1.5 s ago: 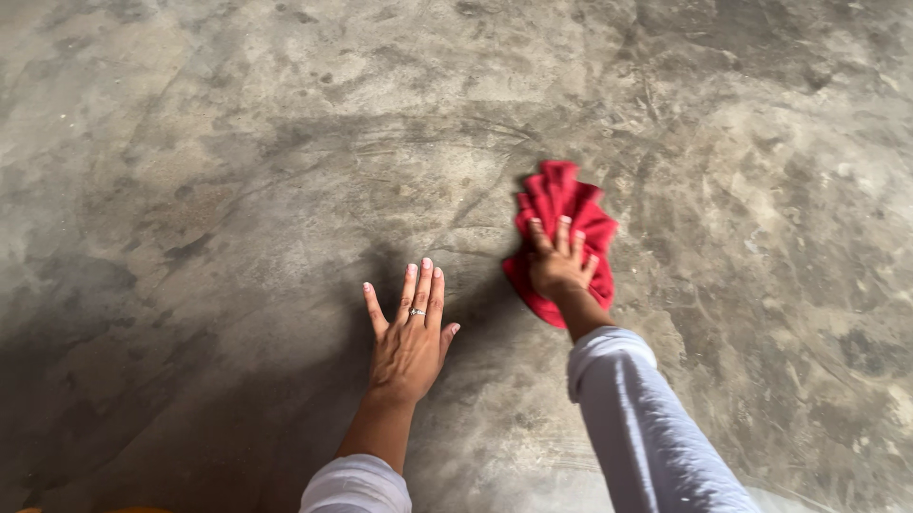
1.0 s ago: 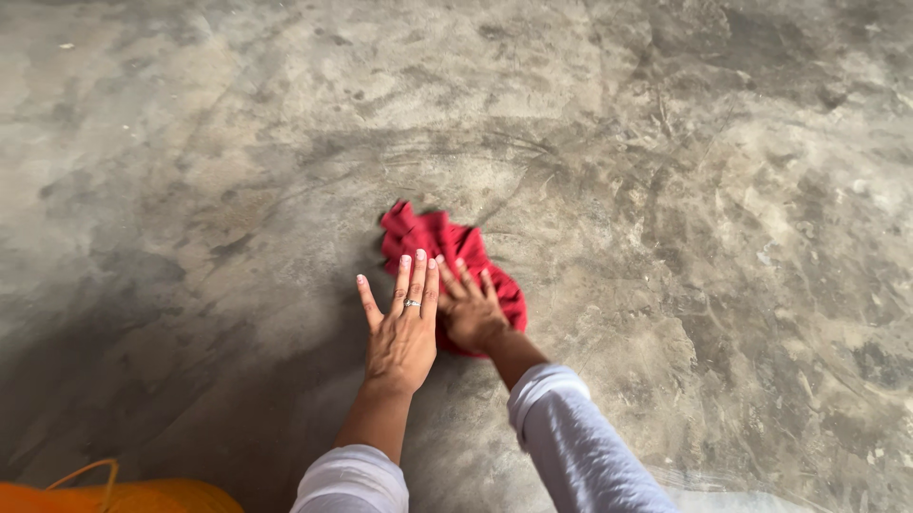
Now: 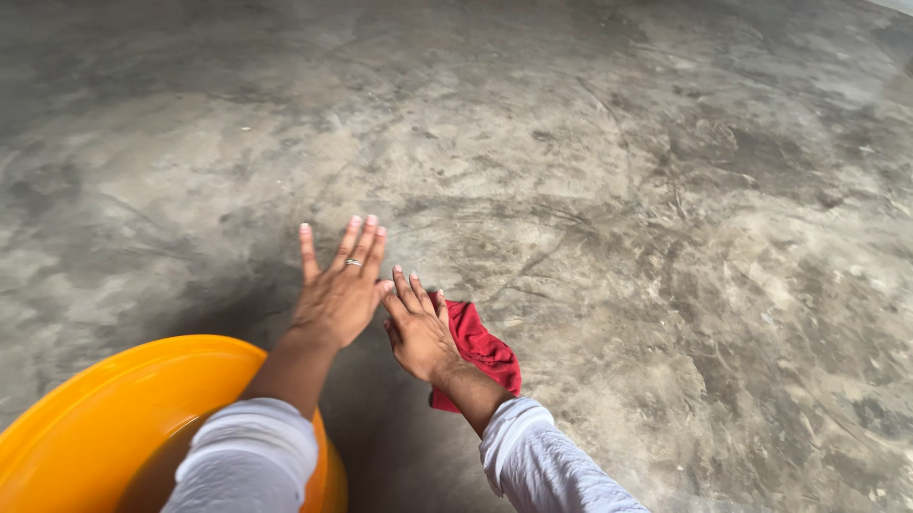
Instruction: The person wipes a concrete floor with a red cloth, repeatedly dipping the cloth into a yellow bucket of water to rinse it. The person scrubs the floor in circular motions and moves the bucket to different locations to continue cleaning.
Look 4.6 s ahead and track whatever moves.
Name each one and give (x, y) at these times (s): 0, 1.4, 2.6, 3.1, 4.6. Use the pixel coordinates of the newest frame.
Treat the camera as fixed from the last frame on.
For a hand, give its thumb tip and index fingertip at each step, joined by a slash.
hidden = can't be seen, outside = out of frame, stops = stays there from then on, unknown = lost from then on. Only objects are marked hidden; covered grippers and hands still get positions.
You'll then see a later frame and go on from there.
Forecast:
yellow bucket: (150, 435) (203, 478) (421, 425) (574, 417) (891, 458)
left hand: (390, 282)/(382, 229) (47, 435)/(97, 348) (396, 425)/(384, 313) (568, 418)/(566, 308) (823, 374)/(797, 295)
right hand: (388, 325)/(384, 288) (316, 366)/(244, 314) (529, 370)/(494, 327) (691, 372)/(654, 326) outside

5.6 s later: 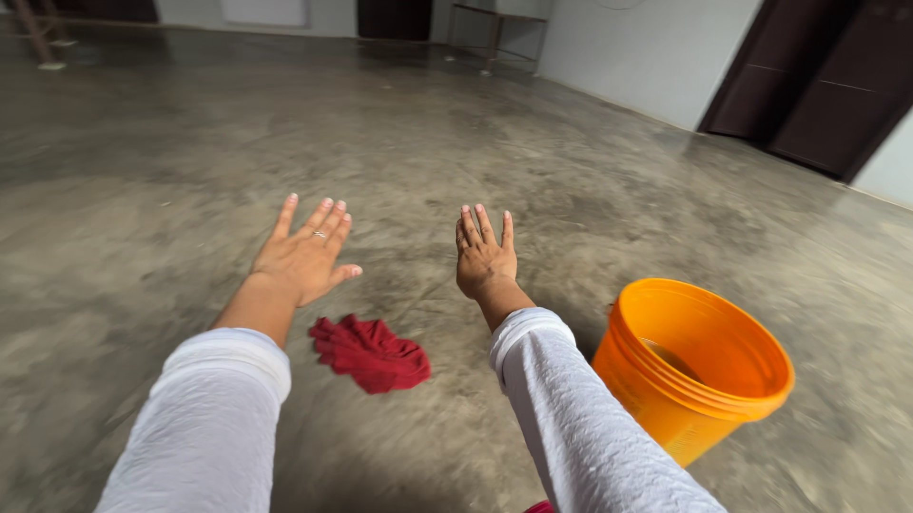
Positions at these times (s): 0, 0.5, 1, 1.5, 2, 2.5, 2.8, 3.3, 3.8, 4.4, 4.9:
red cloth: (371, 353) (371, 353) (371, 353) (360, 341) (361, 342) (297, 340) (326, 308) (336, 322) (216, 360) (66, 429) outside
left hand: (359, 267)/(348, 216) (273, 281)/(258, 230) (280, 337)/(275, 295) (273, 348)/(267, 310) (294, 369)/(281, 339) (271, 376)/(254, 348) (254, 381)/(237, 355) (192, 393)/(170, 366) (118, 424)/(91, 399) (26, 462)/outside outside
right hand: (470, 253)/(461, 220) (409, 276)/(395, 243) (374, 331)/(362, 304) (376, 376)/(356, 346) (364, 387)/(348, 361) (290, 383)/(275, 362) (322, 334)/(318, 313) (324, 335)/(340, 313) (211, 390)/(216, 360) (75, 479)/(52, 453) outside

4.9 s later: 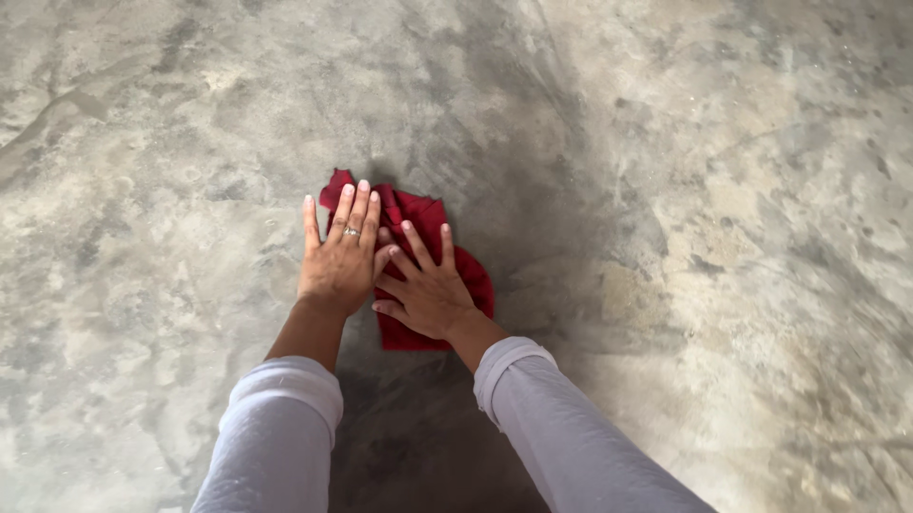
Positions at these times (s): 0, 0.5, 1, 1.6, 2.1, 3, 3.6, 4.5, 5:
red cloth: (411, 261) (504, 226) (715, 244) (802, 342) (615, 226) (610, 236) (580, 226) (353, 208) (502, 186)
left hand: (395, 247)/(375, 194) (479, 225)/(463, 174) (567, 232)/(567, 185) (619, 250)/(624, 205) (519, 246)/(513, 196) (512, 224)/(508, 177) (391, 203)/(380, 158) (330, 179)/(304, 132) (284, 181)/(261, 135)
right hand: (377, 308)/(369, 274) (481, 243)/(474, 210) (685, 244)/(695, 219) (765, 316)/(801, 314) (570, 222)/(598, 199) (581, 246)/(586, 212) (546, 228)/(564, 200) (332, 239)/(318, 210) (473, 185)/(492, 156)

